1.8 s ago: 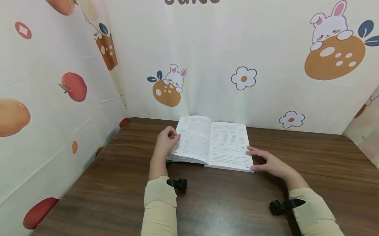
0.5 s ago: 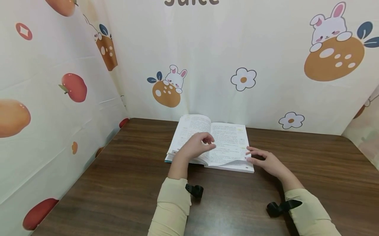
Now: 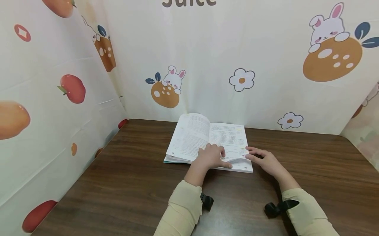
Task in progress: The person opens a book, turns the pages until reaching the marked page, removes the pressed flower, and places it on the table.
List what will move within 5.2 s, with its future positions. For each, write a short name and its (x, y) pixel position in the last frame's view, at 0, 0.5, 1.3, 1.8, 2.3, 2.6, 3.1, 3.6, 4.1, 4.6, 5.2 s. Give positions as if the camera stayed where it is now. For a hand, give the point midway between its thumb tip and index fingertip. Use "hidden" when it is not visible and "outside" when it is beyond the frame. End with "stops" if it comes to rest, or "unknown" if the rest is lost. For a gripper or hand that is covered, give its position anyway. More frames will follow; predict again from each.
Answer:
left hand: (228, 164) (225, 163) (216, 142) (185, 133) (174, 143) (173, 150) (172, 154) (212, 150) (213, 153) stops

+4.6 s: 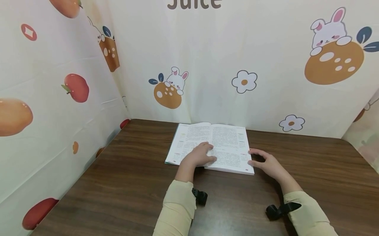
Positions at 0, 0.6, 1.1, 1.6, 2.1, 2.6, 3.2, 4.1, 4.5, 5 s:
left hand: (215, 153) (216, 155) (216, 154) (216, 152) (221, 152) (228, 162) (226, 161) (227, 164) (224, 154) (222, 151)

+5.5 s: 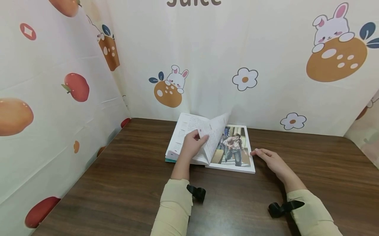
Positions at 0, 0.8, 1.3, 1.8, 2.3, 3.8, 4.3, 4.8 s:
left hand: (208, 136) (180, 140) (174, 150) (175, 155) (180, 152) (228, 160) stops
right hand: (255, 152) (255, 153) (255, 153) (254, 153) (254, 154) (250, 164) (250, 162) (251, 156)

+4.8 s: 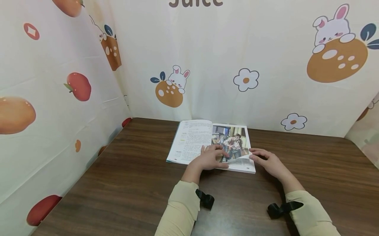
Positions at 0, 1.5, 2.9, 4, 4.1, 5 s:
left hand: (229, 163) (191, 136) (176, 157) (212, 151) (212, 153) (222, 155)

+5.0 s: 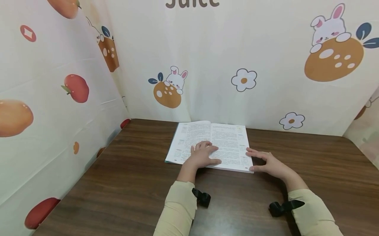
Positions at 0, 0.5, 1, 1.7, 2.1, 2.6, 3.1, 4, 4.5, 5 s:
right hand: (249, 162) (249, 161) (248, 161) (247, 159) (247, 155) (255, 145) (251, 150) (249, 155) (249, 155) (249, 148)

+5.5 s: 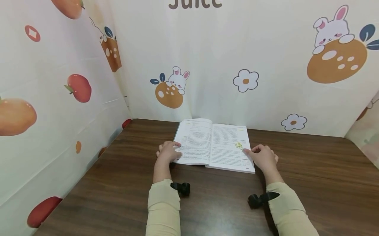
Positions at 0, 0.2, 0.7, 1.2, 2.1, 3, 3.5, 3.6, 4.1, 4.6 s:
thick paperback book: (211, 146) (211, 146) (211, 146) (211, 146) (211, 146) (211, 146) (212, 145) (212, 145) (218, 144) (231, 147)
yellow pressed flower: (239, 146) (242, 145) (245, 145) (247, 145) hidden (271, 147) stops
left hand: (181, 151) (181, 151) (181, 151) (181, 152) (181, 152) (181, 143) (179, 138) (180, 137) (190, 130) (227, 124)

